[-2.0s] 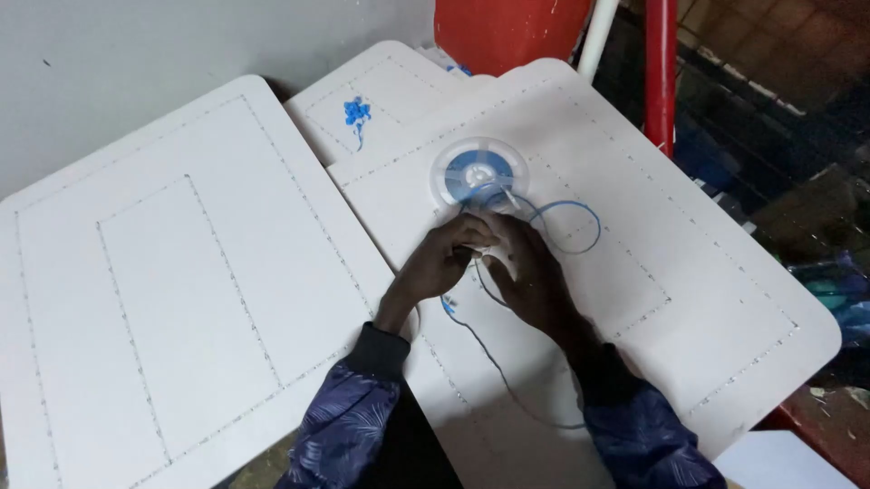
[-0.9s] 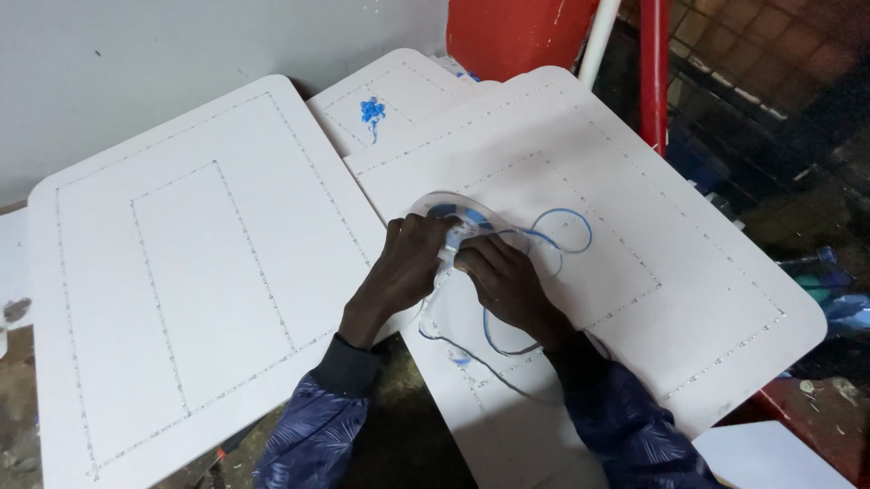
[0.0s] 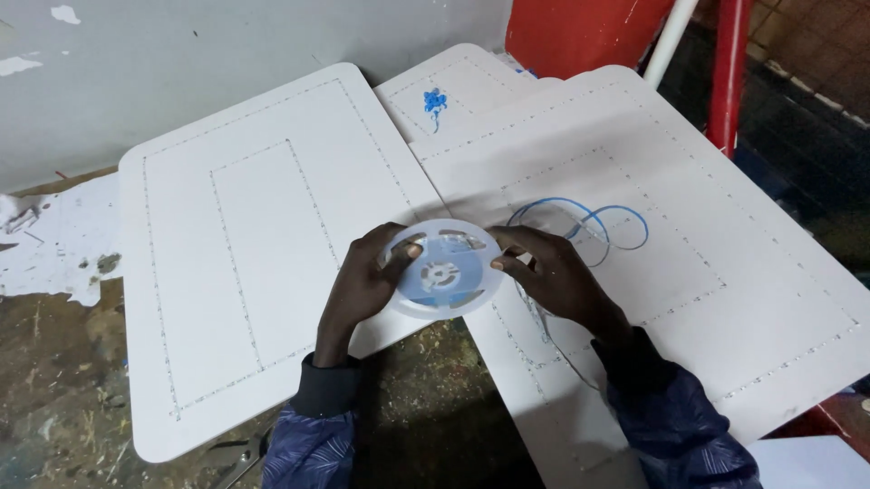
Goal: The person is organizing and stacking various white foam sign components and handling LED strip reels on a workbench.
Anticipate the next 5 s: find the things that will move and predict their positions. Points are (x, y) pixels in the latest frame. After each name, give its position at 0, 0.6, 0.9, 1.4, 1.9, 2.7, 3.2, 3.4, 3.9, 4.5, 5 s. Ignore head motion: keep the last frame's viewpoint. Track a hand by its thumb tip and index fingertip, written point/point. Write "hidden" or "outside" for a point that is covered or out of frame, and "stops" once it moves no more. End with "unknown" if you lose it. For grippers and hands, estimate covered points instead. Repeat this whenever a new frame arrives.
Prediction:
LED strip reel with blue-backed strip: (442, 270) (407, 243) (406, 222) (432, 222) (427, 277) (372, 237) (415, 277) (410, 301) (393, 298) (355, 256) (378, 243)
left hand: (421, 251)/(427, 242) (361, 221)/(367, 214) (357, 219)/(368, 212) (420, 258)/(363, 244) (421, 289)/(430, 261) (346, 238)/(324, 241) (407, 292)/(416, 259) (398, 302)/(411, 297) (386, 297)/(389, 270) (321, 263)/(300, 252) (358, 258)/(293, 235)
right hand: (496, 256)/(484, 230) (504, 241)/(486, 222) (492, 257)/(476, 235) (487, 245)/(470, 263) (459, 263)/(438, 264) (437, 262)/(434, 287) (443, 279)/(423, 268) (423, 311)/(414, 299) (447, 257)/(430, 259) (446, 258)/(429, 250) (447, 248)/(433, 259)

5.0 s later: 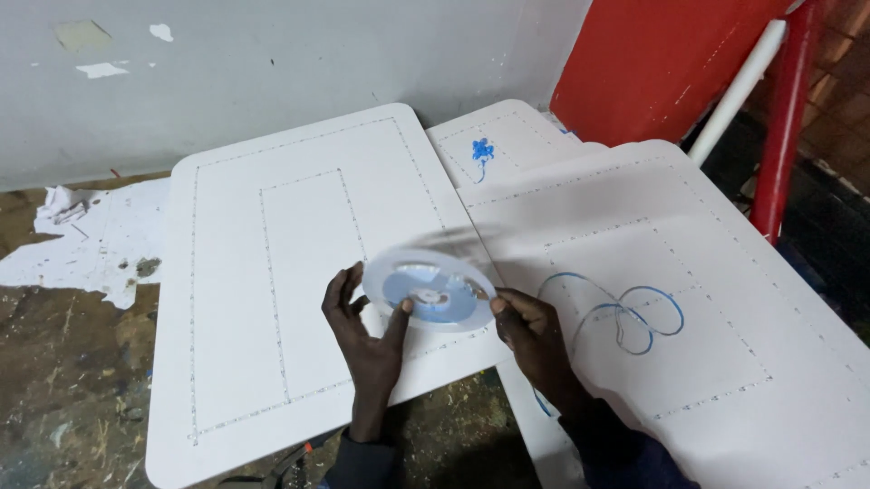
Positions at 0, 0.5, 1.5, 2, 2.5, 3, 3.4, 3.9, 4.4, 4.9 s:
LED strip reel with blue-backed strip: (428, 291) (435, 354) (430, 289) (446, 337) (418, 308) (414, 287) (458, 337) (435, 326) (432, 271) (455, 346)
left hand: (405, 304)/(344, 274) (426, 359)/(438, 348) (417, 302)/(387, 278) (439, 348)/(447, 317) (398, 308)/(377, 295) (407, 302)/(387, 269) (461, 351)/(481, 289) (419, 334)/(407, 300) (423, 284)/(394, 265) (440, 347)/(458, 315)
right hand: (494, 303)/(477, 311) (457, 350)/(438, 338) (495, 310)/(496, 321) (471, 330)/(448, 324) (500, 317)/(478, 318) (492, 313)/(474, 315) (473, 335)/(457, 341) (518, 323)/(491, 317) (487, 314)/(468, 301) (479, 335)/(455, 324)

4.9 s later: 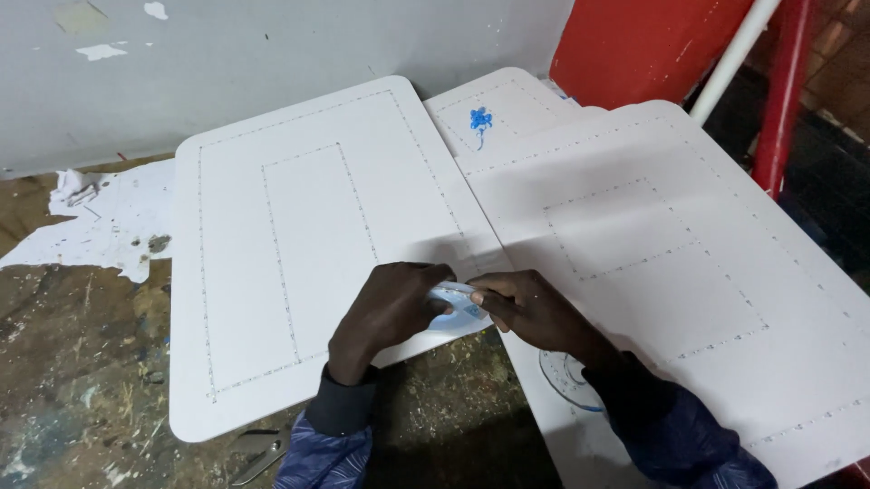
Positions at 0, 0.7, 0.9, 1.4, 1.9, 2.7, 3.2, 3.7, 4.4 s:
LED strip reel with blue-backed strip: (455, 306) (439, 265) (462, 289) (429, 315) (419, 289) (437, 318) (472, 300) (529, 289) (529, 331)
left hand: (441, 308)/(458, 277) (412, 267)/(399, 246) (441, 286)/(396, 227) (420, 316)/(404, 300) (401, 293)/(376, 284) (423, 304)/(403, 295) (441, 288)/(422, 275) (480, 278)/(463, 263) (486, 330)/(471, 318)
right hand: (478, 294)/(455, 285) (505, 287)/(486, 296) (515, 292)/(497, 284) (502, 287)/(474, 277) (487, 298)/(479, 329) (516, 315)/(494, 324) (522, 334)/(502, 325) (573, 305)/(560, 292) (547, 318)/(527, 310)

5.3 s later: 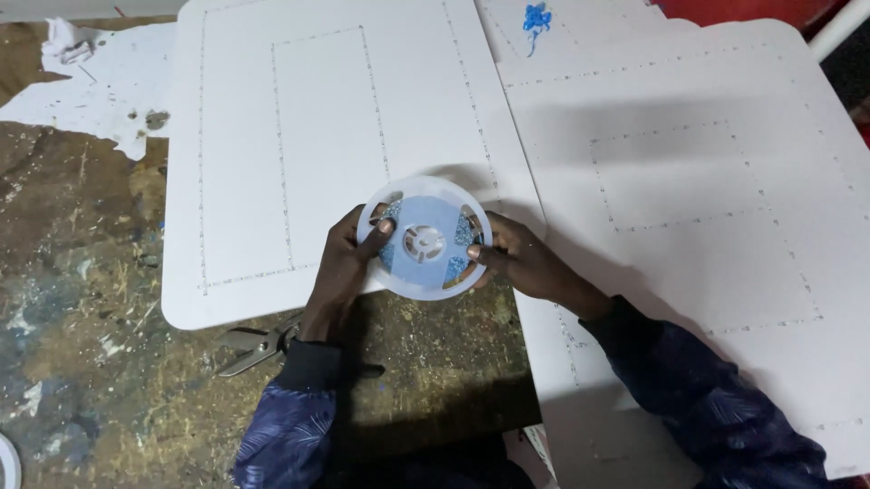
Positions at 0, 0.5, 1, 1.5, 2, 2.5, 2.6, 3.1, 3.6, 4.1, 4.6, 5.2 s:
LED strip reel with blue-backed strip: (424, 239) (403, 230) (324, 273) (330, 296) (125, 197) outside stops
metal snips with black and orange handles: (272, 344) (272, 344) (272, 344) (272, 344) (272, 344) (272, 344) (278, 331) (299, 331) (277, 283) (218, 286) (197, 285) outside
left hand: (396, 213)/(403, 208) (343, 214)/(340, 179) (206, 282)/(203, 245) (199, 307)/(214, 274) (45, 241)/(50, 228) (250, 302)/(259, 289) (250, 305)/(263, 295) (184, 306)/(224, 287) (234, 295)/(253, 305) (188, 279)/(222, 274) (181, 285)/(199, 294) (146, 234)/(106, 190)
right hand: (466, 243)/(451, 224) (420, 213)/(419, 197) (314, 247)/(325, 228) (312, 308)/(330, 280) (264, 272)/(275, 260) (287, 342)/(266, 333) (281, 342)/(255, 330) (312, 345)/(321, 333) (283, 308)/(287, 274) (206, 334)/(215, 295) (188, 346)/(191, 311) (255, 289)/(262, 277)

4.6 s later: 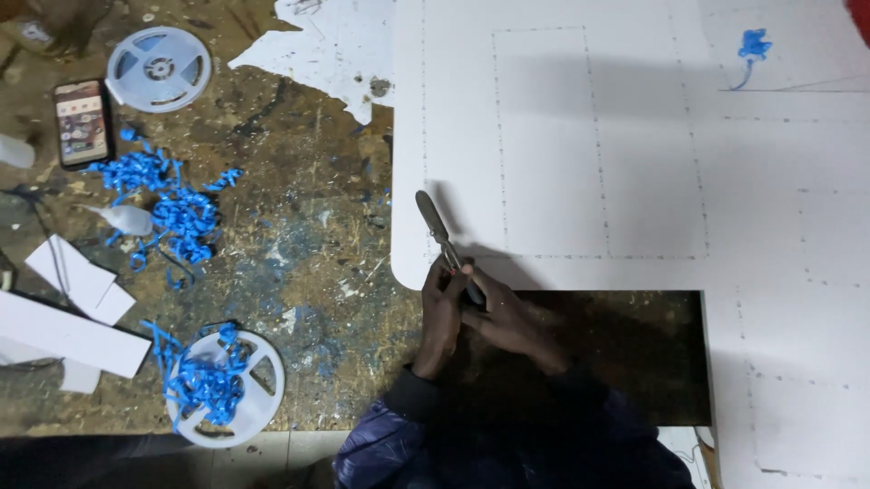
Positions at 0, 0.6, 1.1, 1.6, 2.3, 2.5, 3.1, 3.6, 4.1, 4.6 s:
metal snips with black and orange handles: (450, 253) (284, 131) stops
white foam panel with long rectangular LED pattern: (548, 136) (548, 136) (548, 136) (594, 97) (527, 138) (495, 161) (538, 197) (532, 191) (536, 200) (530, 196)
left hand: (469, 257)/(468, 264) (443, 207)/(409, 161) (538, 271)/(561, 253) (579, 209)/(596, 193) (458, 280)/(463, 260) (408, 297)/(418, 280) (516, 353)/(519, 329) (444, 249)/(396, 223) (469, 251)/(447, 227) (688, 330)/(683, 331)
right hand: (449, 304)/(445, 274) (500, 266)/(491, 253) (637, 274)/(636, 268) (675, 272)/(674, 243) (711, 318)/(723, 278) (654, 314)/(638, 280) (655, 318)/(666, 305) (667, 281)/(679, 270) (656, 299)/(665, 287) (716, 344)/(714, 328)

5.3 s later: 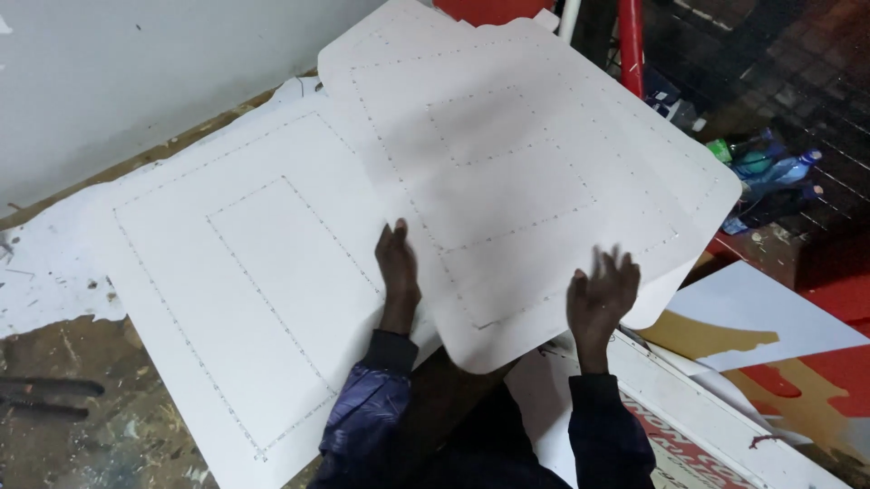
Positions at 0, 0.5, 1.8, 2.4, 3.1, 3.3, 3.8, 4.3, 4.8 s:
white foam panel with P-shaped LED pattern: (514, 177) (401, 225) (293, 267) (280, 240) (294, 207) stops
narrower white foam panel with LED strips: (687, 190) (687, 190) (687, 190) (687, 190) (687, 190) (565, 159) (550, 157) (530, 156) (502, 165)
left hand: (400, 221)/(394, 220) (257, 303)/(256, 296) (218, 378)/(186, 389) (205, 332)/(161, 338) (485, 255)/(487, 249) (505, 249)/(507, 242) (509, 203)/(498, 214) (502, 213)/(466, 186) (426, 238)/(405, 208)
right hand: (571, 268)/(637, 258) (540, 251)/(558, 235) (474, 264)/(482, 251) (455, 251)/(460, 244) (529, 244)/(527, 232) (532, 268)/(543, 226) (495, 238)/(506, 219) (596, 256)/(638, 267) (561, 252)/(548, 240)

